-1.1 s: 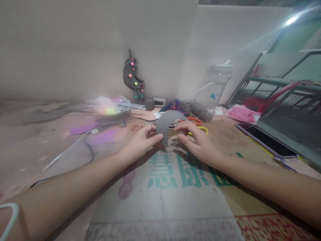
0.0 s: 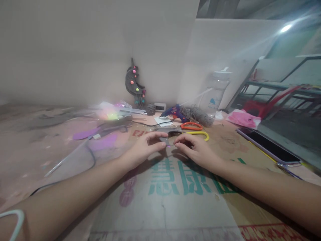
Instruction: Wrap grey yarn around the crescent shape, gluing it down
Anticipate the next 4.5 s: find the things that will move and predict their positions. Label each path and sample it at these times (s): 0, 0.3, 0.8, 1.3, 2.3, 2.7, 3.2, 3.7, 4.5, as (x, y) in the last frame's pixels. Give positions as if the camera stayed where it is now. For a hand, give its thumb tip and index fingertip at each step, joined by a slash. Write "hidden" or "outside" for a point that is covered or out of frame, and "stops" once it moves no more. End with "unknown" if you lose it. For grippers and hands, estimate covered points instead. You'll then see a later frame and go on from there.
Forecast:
grey yarn-wrapped crescent: (164, 136) (164, 135) (164, 127) (161, 129) (161, 129) (159, 126) (158, 130) stops
grey yarn strand: (173, 145) (171, 148) (171, 152) (172, 151) (172, 150) stops
left hand: (169, 144)/(168, 137) (169, 145)/(168, 139) (168, 147)/(168, 144) (169, 146)/(168, 141) (168, 147)/(167, 142) (167, 146)/(166, 140) stops
right hand: (176, 144)/(174, 145) (173, 149)/(172, 145) (174, 150)/(173, 153) (175, 147)/(174, 151) (174, 146)/(174, 150) (173, 149)/(170, 143) (176, 146)/(174, 148) (175, 145)/(176, 151) (175, 145)/(177, 150)

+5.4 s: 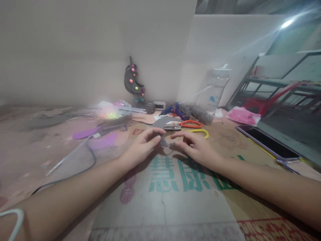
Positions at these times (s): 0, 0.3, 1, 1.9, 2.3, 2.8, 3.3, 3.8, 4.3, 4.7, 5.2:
grey yarn-wrapped crescent: (160, 124) (163, 123) (169, 125) (157, 120) (157, 119) (157, 119) (155, 119) (156, 119) (156, 119) (156, 119) (151, 118)
grey yarn strand: (169, 153) (169, 152) (173, 156) (172, 149) (173, 148) (172, 151) (172, 148) (173, 148) (173, 151) (173, 152) (173, 149)
left hand: (165, 137)/(164, 133) (167, 138)/(159, 120) (167, 139)/(162, 142) (162, 134)/(159, 136) (164, 135)/(161, 135) (164, 134)/(162, 135) (163, 134)/(162, 134) (163, 134)/(161, 134) (163, 134)/(161, 135) (163, 134)/(161, 135) (162, 133)/(160, 132)
right hand: (175, 142)/(171, 138) (173, 145)/(170, 143) (180, 137)/(173, 138) (175, 143)/(175, 146) (176, 140)/(178, 147) (176, 141)/(171, 137) (179, 140)/(174, 140) (177, 140)/(178, 145) (178, 138)/(181, 149) (178, 138)/(180, 148) (179, 137)/(181, 139)

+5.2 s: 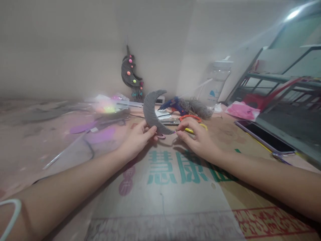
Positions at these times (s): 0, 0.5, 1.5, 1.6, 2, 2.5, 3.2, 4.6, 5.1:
grey yarn-wrapped crescent: (149, 111) (153, 113) (167, 134) (167, 134) (167, 135) (163, 149) hidden (141, 115) (142, 113)
grey yarn strand: (172, 143) (171, 145) (177, 146) (177, 146) (177, 146) (180, 159) hidden (166, 146) (167, 146)
left hand: (161, 127)/(159, 126) (167, 129)/(161, 128) (164, 136)/(164, 135) (163, 136)/(163, 135) (163, 138)/(164, 137) (169, 139)/(168, 136) unknown
right hand: (178, 131)/(180, 133) (176, 137)/(177, 140) (184, 132)/(181, 124) (186, 134)/(183, 126) (182, 133)/(178, 132) (183, 129)/(183, 133) (179, 129)/(176, 124) (171, 151)/(172, 155) (171, 147)/(170, 147)

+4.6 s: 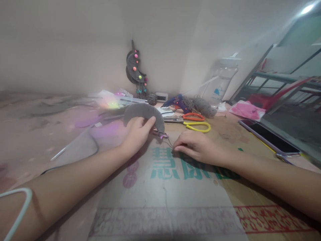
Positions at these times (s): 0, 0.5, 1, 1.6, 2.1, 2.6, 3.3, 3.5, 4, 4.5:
blue hot glue gun: (175, 102) (175, 102) (175, 102) (175, 102) (176, 102) (177, 100) (202, 120) (196, 143) (207, 126) (195, 157)
grey yarn strand: (170, 143) (170, 143) (167, 156) (179, 152) (176, 153) (176, 154) (172, 153) stops
right hand: (175, 148)/(175, 152) (174, 145)/(173, 145) (186, 164)/(178, 168) (191, 117)/(188, 116) (181, 107)/(181, 101) (175, 107)/(178, 105) (191, 128)/(191, 135) (190, 152)/(188, 151) (193, 133)/(190, 134) (192, 170)/(188, 165)

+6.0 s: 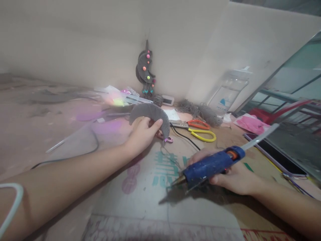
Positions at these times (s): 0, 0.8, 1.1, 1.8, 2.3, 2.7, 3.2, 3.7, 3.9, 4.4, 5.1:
blue hot glue gun: (212, 166) (201, 145) (199, 147) (198, 147) (198, 148) (198, 147) (200, 146) (201, 146) (201, 145) (222, 112) (183, 105)
grey yarn strand: (172, 158) (188, 175) (188, 176) (187, 176) (187, 176) (187, 175) (186, 169) stops
right hand: (212, 181)/(193, 167) (193, 151)/(192, 153) (192, 151)/(191, 152) (191, 153)/(192, 154) (192, 152)/(194, 152) (192, 150)/(194, 150) (193, 149)/(192, 148) (193, 151)/(195, 151) (193, 149)/(193, 150) (210, 118)/(201, 130) (182, 110)/(182, 111)

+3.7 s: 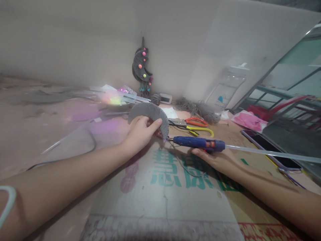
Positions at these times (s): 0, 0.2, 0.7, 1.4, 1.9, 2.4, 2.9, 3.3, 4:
grey yarn-wrapped crescent: (152, 110) (152, 111) (151, 111) (151, 112) (151, 111) (152, 112) (154, 112) (158, 115) (164, 118)
blue hot glue gun: (198, 143) (198, 142) (214, 111) (180, 104) stops
grey yarn strand: (185, 167) (184, 168) (186, 166) (185, 166) (185, 165) (174, 152) (184, 152) (185, 154) (180, 154)
left hand: (163, 119)/(158, 132) (163, 120)/(159, 132) (162, 118)/(156, 132) (162, 120)/(157, 133) (163, 120)/(157, 132) (163, 120)/(157, 132) (164, 122)/(158, 133) (168, 125)/(162, 138) unknown
right hand: (191, 148)/(193, 148) (191, 147)/(191, 147) (207, 115)/(199, 127) (180, 108)/(180, 109) (187, 111)/(187, 108) (172, 145)/(178, 142) (178, 141)/(176, 144) (177, 139)/(178, 144) (176, 139)/(173, 140)

